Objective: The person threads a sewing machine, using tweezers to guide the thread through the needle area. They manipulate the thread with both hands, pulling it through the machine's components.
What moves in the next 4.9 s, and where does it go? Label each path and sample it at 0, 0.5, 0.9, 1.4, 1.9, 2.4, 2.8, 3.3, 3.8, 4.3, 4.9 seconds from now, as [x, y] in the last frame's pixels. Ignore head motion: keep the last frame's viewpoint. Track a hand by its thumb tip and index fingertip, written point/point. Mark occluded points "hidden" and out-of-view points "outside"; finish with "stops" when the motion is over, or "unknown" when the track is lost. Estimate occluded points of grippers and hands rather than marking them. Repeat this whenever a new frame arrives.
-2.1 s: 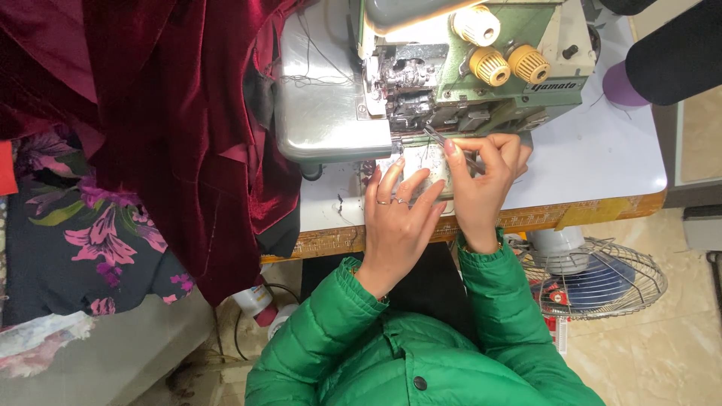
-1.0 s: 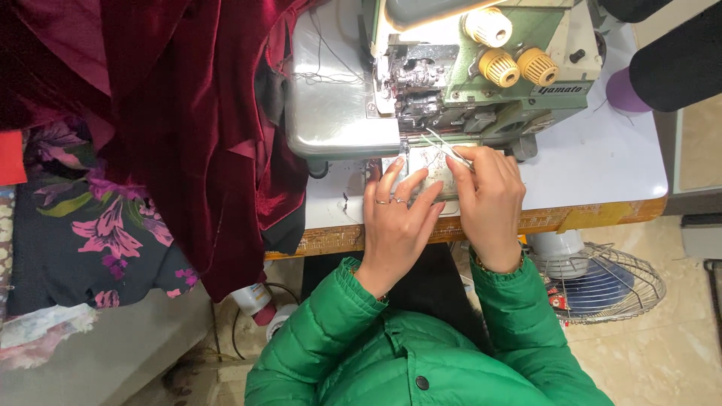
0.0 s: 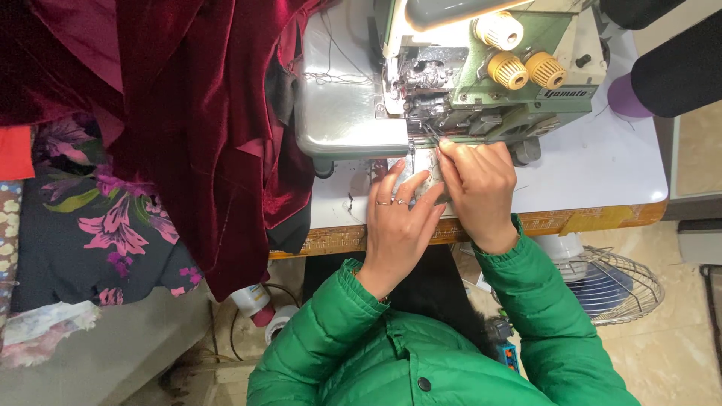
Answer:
metal tweezers: [439, 141] [437, 140] [444, 144] [462, 151] [466, 148] [461, 142] [454, 142] [450, 141] [450, 141] [453, 137] [447, 138]
thin dark sewing thread: [431, 158] [432, 156] [432, 155] [442, 150] [440, 146] [435, 145] stops
left hand: [441, 203]/[439, 188] [441, 202]/[437, 185] [441, 192]/[438, 172] [440, 173]/[439, 156] [427, 156]/[421, 125] [427, 153]/[414, 129] [432, 154]/[417, 132] stops
right hand: [439, 150]/[441, 148] [437, 149]/[440, 148] [447, 152]/[448, 152] [461, 151]/[463, 151] [464, 151]/[467, 149] [460, 144]/[463, 142] [456, 145]/[456, 145] stops

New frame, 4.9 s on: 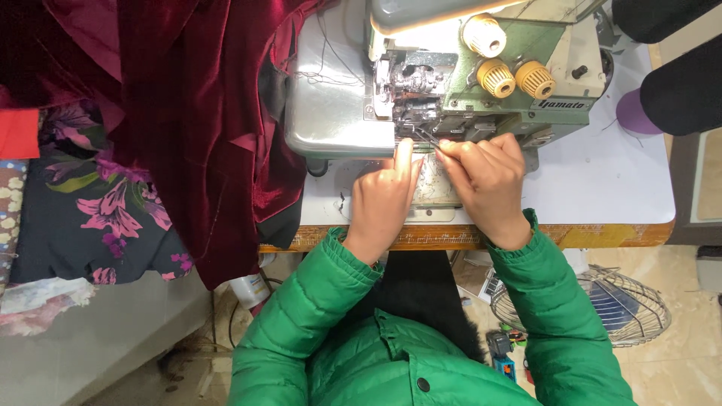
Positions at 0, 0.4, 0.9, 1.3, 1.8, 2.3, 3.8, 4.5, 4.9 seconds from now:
metal tweezers: [435, 143] [430, 144] [421, 141] [423, 142] [430, 145] [424, 143] [446, 173] [432, 175] [433, 178]
left hand: [419, 160]/[405, 139] [420, 162]/[405, 140] [419, 165]/[406, 139] [419, 165]/[406, 141] [418, 164]/[400, 153] [413, 167]/[399, 153] [410, 164]/[407, 167] [397, 164]/[406, 161] [399, 162]/[407, 158]
right hand: [441, 150]/[443, 149] [436, 152]/[436, 150] [428, 149]/[428, 151] [431, 150]/[429, 151] [435, 154]/[436, 150] [432, 152]/[430, 149] [439, 176]/[444, 170] [434, 177]/[440, 170] [434, 178]/[438, 175]

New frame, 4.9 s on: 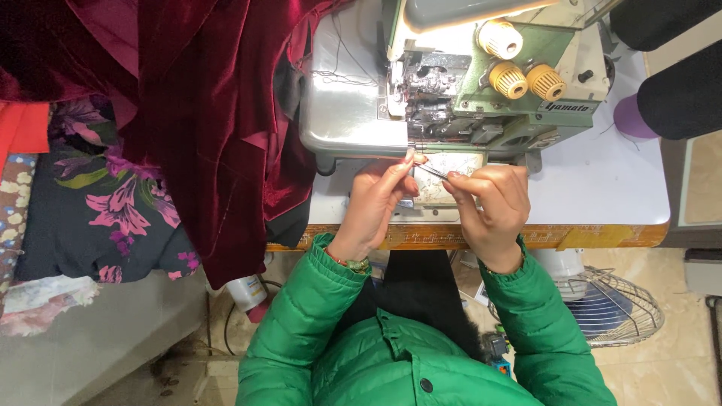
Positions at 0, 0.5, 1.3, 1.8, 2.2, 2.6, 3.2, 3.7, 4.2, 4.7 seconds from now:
metal tweezers: [444, 178] [463, 184] [441, 165] [440, 166] [438, 161] [439, 157] [459, 141] [459, 140] [461, 135] [458, 132]
thin dark sewing thread: [422, 152] [432, 161] [413, 167] [411, 166] [410, 164] [408, 164] [414, 167] stops
left hand: [409, 162]/[416, 159] [409, 164]/[419, 160] [382, 217]/[386, 203] [378, 214]/[383, 201] stops
right hand: [446, 178]/[450, 175] [452, 173]/[456, 177] [437, 160]/[443, 167] [436, 161]/[441, 168] [434, 155]/[440, 160] [435, 153]/[442, 157] [440, 131]/[448, 139] [443, 128]/[447, 140] [447, 125]/[452, 137] [446, 120]/[451, 135]

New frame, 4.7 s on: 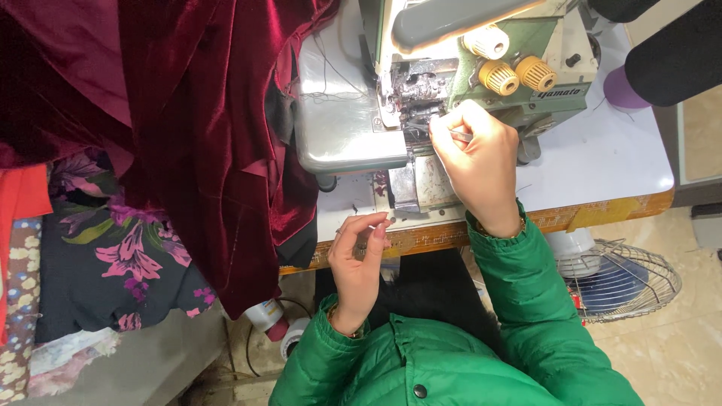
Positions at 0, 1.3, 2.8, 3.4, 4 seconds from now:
metal tweezers: [451, 133] [448, 142] [449, 143] [459, 166] [480, 161]
thin dark sewing thread: [412, 174] [411, 169] [408, 159] [432, 146] [431, 142]
left hand: [379, 226]/[384, 216] [403, 215]/[407, 204] [392, 196]/[393, 187] [433, 144]/[416, 135] [406, 153]/[397, 162]
right hand: [437, 122]/[444, 137] [444, 134]/[448, 142] [451, 132]/[451, 142] [455, 157]/[459, 163] [483, 163]/[482, 155]

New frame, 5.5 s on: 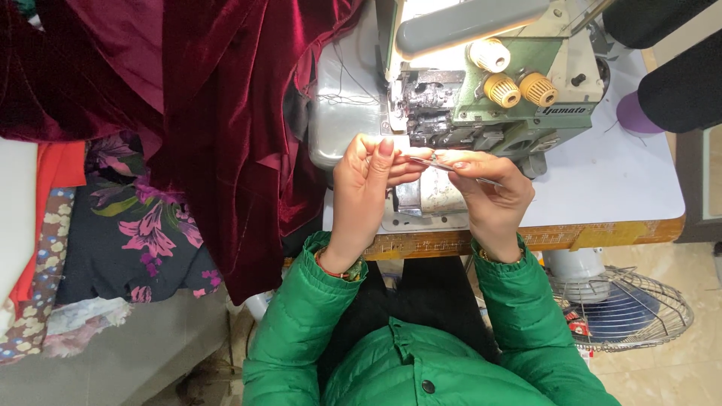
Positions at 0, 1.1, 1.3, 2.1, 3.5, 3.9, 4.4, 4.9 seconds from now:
metal tweezers: [451, 169] [455, 168] [453, 168] [449, 184] [464, 192] [440, 199] [449, 190] [451, 187]
thin dark sewing thread: [406, 152] [430, 153] [428, 153] [421, 161] [428, 178] [421, 180] stops
left hand: [385, 143]/[395, 156] [359, 238]/[353, 226] [358, 237]/[353, 226] [360, 235]/[355, 224] [358, 236]/[356, 228] [358, 237]/[357, 230] [357, 236]/[356, 229] [375, 212]/[374, 204]
right hand: [443, 171]/[455, 170] [449, 162]/[454, 170] [447, 162]/[452, 171] [439, 179]/[448, 183] [449, 193]/[459, 187] [419, 203]/[422, 194] [437, 192]/[440, 184] [442, 185]/[448, 178]

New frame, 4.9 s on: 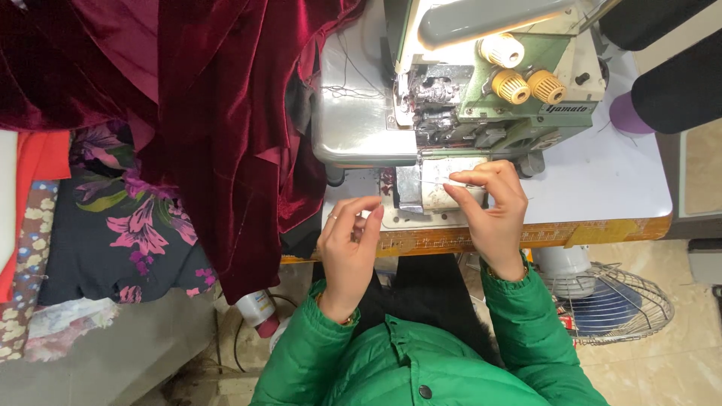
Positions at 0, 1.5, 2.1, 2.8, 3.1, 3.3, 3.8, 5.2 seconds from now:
metal tweezers: [455, 184] [454, 182] [455, 181] [449, 180] [457, 183] [461, 183] [451, 178] [453, 169]
thin dark sewing thread: [424, 176] [419, 174] [422, 172] [420, 173] [424, 172] [423, 170] [421, 171] [430, 144]
left hand: [379, 209]/[378, 201] [405, 179]/[404, 173] [405, 172]/[419, 175] [405, 174]/[419, 171] [403, 173]/[416, 168] [403, 173]/[415, 166] [406, 171]/[419, 166] [373, 217]/[375, 214]
right hand: [446, 182]/[452, 174] [451, 178]/[458, 176] [448, 183]/[458, 178] [448, 179]/[457, 178] [450, 181]/[460, 181] [450, 181]/[461, 179] [446, 176]/[454, 177] [447, 163]/[453, 173]

